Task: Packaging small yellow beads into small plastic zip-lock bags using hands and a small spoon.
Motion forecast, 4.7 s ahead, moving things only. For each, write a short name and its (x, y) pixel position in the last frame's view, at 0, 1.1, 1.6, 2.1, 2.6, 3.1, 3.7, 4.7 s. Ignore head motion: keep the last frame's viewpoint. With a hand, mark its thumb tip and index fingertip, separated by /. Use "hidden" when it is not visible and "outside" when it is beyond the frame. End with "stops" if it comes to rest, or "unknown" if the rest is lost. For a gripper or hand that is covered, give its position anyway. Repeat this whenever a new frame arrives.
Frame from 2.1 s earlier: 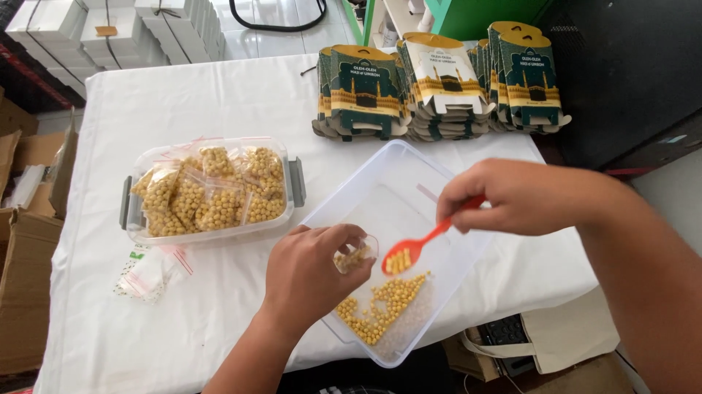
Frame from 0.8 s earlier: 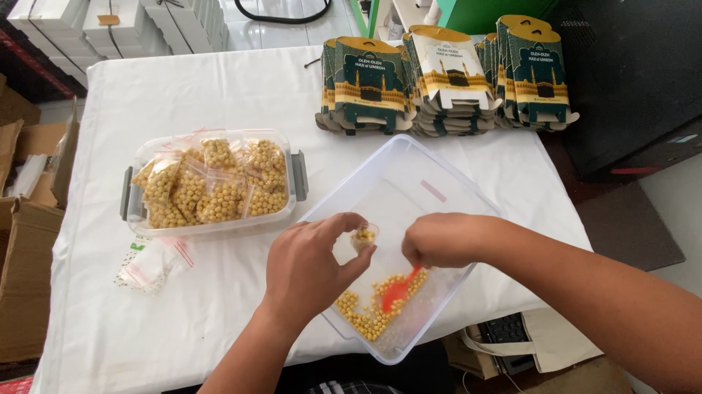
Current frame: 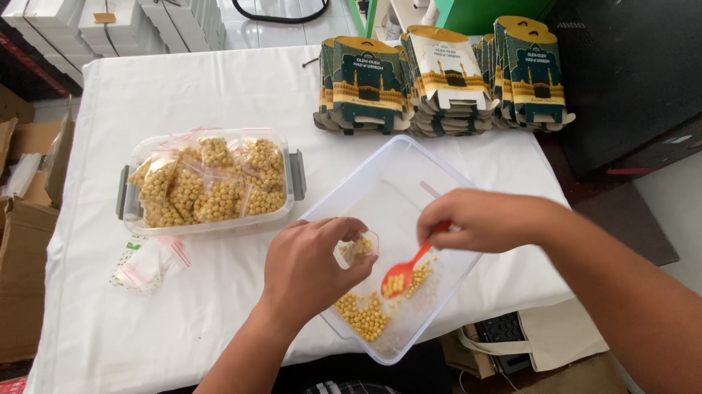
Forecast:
red plastic spoon: (410, 266) (376, 280) stops
small zip-lock bag: (358, 250) (362, 237) (357, 244) (363, 243) (369, 241) (376, 240) (374, 237) (375, 233)
left hand: (369, 259)/(363, 229) (371, 250)/(365, 224) (360, 236)/(361, 228) (345, 227)/(337, 247) (352, 226)/(337, 250) (360, 241)/(357, 231) (359, 240)/(362, 233) (364, 223)/(361, 233)
right hand: (434, 241)/(419, 249) (383, 281)/(382, 251) (373, 240)/(363, 238) (318, 265)/(326, 261) (329, 264)/(341, 257) (389, 241)/(389, 245) (389, 238)/(385, 246) (392, 224)/(397, 235)

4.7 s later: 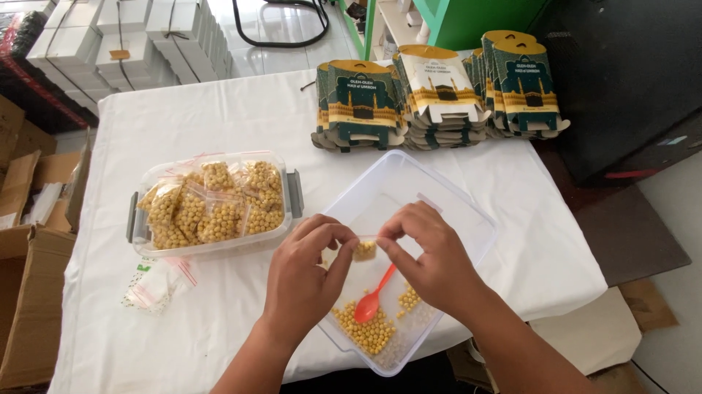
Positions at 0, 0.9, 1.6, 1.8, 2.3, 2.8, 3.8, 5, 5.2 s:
small zip-lock bag: (364, 248) (165, 188) hidden hidden hidden hidden hidden hidden hidden
small zip-lock bag: hidden hidden hidden hidden (176, 296) (176, 291) (179, 265) (362, 234) (361, 242)
left hand: (353, 240)/(350, 249) (185, 179)/(174, 168) (219, 250)/(221, 270) (176, 285)/(153, 266) (185, 309)/(177, 302) (183, 302)/(179, 302) (196, 248)/(193, 249) (357, 244)/(347, 247) (371, 248)/(359, 246)
right hand: (379, 239)/(386, 250) (355, 266)/(363, 262) (363, 264)/(378, 273) (364, 264)/(378, 276) (363, 268)/(377, 277) (364, 270)/(377, 278) (358, 262)/(371, 269) (379, 235)/(384, 247) (363, 245)/(374, 254)

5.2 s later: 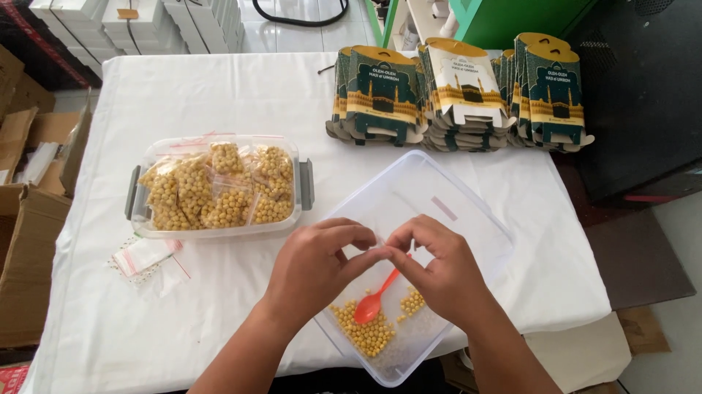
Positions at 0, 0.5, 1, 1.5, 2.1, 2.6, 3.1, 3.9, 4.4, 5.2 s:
red plastic spoon: (377, 295) (377, 295) (377, 295) (377, 295) (377, 295) (377, 295) (381, 299) (384, 290) (359, 248) (413, 255)
large translucent plastic tub: (405, 264) (405, 264) (405, 264) (405, 264) (405, 264) (405, 264) (408, 269) (437, 253) (424, 244) (421, 240)
small zip-lock bag: (380, 245) (378, 248) (380, 252) (386, 253) (386, 254) (372, 255) (355, 243) (369, 233) stops
left hand: (390, 254)/(376, 249) (370, 242)/(371, 252) (371, 256)/(360, 266) (385, 270)/(389, 244) (392, 266)/(392, 244) (388, 261)/(389, 237) (369, 248)/(353, 226) (380, 239)/(369, 211) (368, 243)/(357, 215) (371, 242)/(358, 216)
right hand: (381, 249)/(391, 259) (380, 251)/(386, 263) (382, 251)/(385, 262) (383, 250)/(396, 267) (379, 252)/(398, 267) (400, 252)/(402, 270) (408, 243)/(400, 275) (409, 263)/(400, 268) (396, 247)/(394, 255) (452, 253)/(450, 262)

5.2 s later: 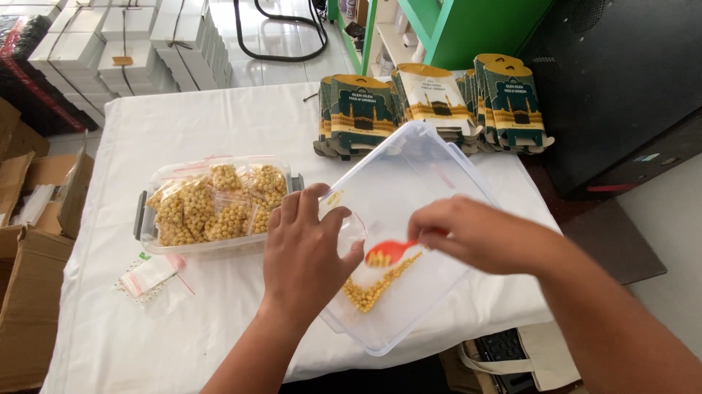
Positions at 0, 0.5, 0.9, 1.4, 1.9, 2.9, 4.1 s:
red plastic spoon: (395, 250) (387, 216) (378, 264) (378, 300) (377, 269) (380, 203) (373, 281)
large translucent plastic tub: (400, 234) (404, 242) (400, 244) (405, 250) (383, 237) stops
small zip-lock bag: (350, 232) (356, 229) (350, 228) (354, 227) (337, 219) (352, 221) (350, 215)
left hand: (356, 240)/(343, 217) (365, 242)/(352, 216) (359, 239)/(342, 217) (363, 238)/(342, 216) (347, 228)/(332, 210) (354, 237)/(347, 209) (356, 230)/(351, 204)
right hand: (425, 240)/(425, 249) (410, 207)/(418, 216) (402, 254)/(402, 259) (401, 292)/(393, 293) (402, 254)/(394, 259) (404, 199)/(411, 207) (393, 270)/(387, 272)

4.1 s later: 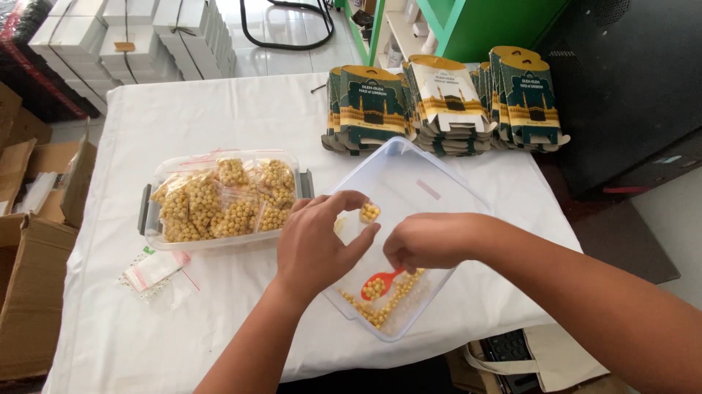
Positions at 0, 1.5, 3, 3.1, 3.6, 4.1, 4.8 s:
red plastic spoon: (384, 280) (420, 239) (410, 248) (410, 269) (388, 283) (420, 217) (389, 249)
small zip-lock bag: (365, 213) (365, 224) (362, 228) (363, 229) (366, 229) (363, 234) (360, 227)
left hand: (371, 228)/(366, 201) (373, 234)/(373, 209) (371, 235)/(367, 214) (370, 234)/(368, 215) (371, 239)/(367, 216) (371, 240)/(369, 214) (367, 235)/(363, 209)
right hand: (406, 269)/(399, 271) (445, 227)/(439, 236) (422, 227)/(426, 233) (422, 242)/(424, 244) (407, 270)/(403, 272) (443, 208)/(435, 217) (416, 233)/(415, 240)

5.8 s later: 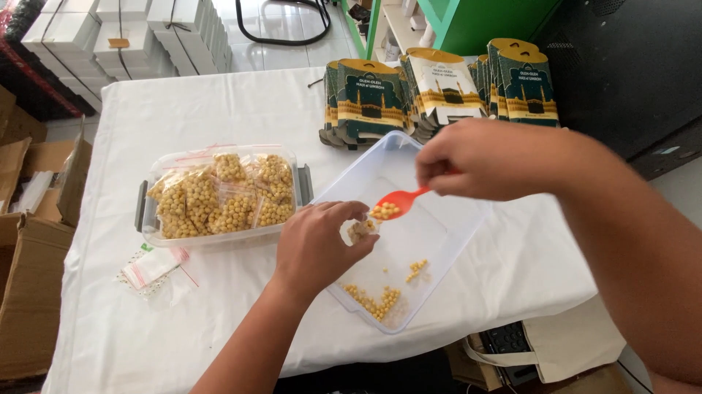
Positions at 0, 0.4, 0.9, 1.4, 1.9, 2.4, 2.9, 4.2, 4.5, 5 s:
red plastic spoon: (409, 197) (410, 208) (379, 272) stops
small zip-lock bag: (361, 230) (359, 224) (360, 219) (359, 213) (367, 210) (362, 209) (363, 219) hidden hidden hidden
small zip-lock bag: (178, 285) (178, 285) (178, 285) (178, 285) (178, 285) (178, 285) (178, 285) hidden hidden (177, 312)
left hand: (373, 236)/(365, 214) (368, 233)/(359, 208) (368, 225)/(357, 208) (369, 220)/(353, 205) (354, 209)/(359, 198) (352, 203)/(357, 202) (355, 209)/(355, 207) (142, 208)/(145, 203) (179, 294)/(163, 274) (181, 302)/(190, 296)
right hand: (432, 185)/(430, 196) (436, 198)/(436, 211) (377, 254)/(389, 232) (363, 233)/(370, 211) (370, 210)/(370, 205) (376, 205)/(375, 211) (374, 208)/(374, 214) (367, 221)/(380, 224) (369, 231)/(379, 231) (366, 227)/(376, 229)

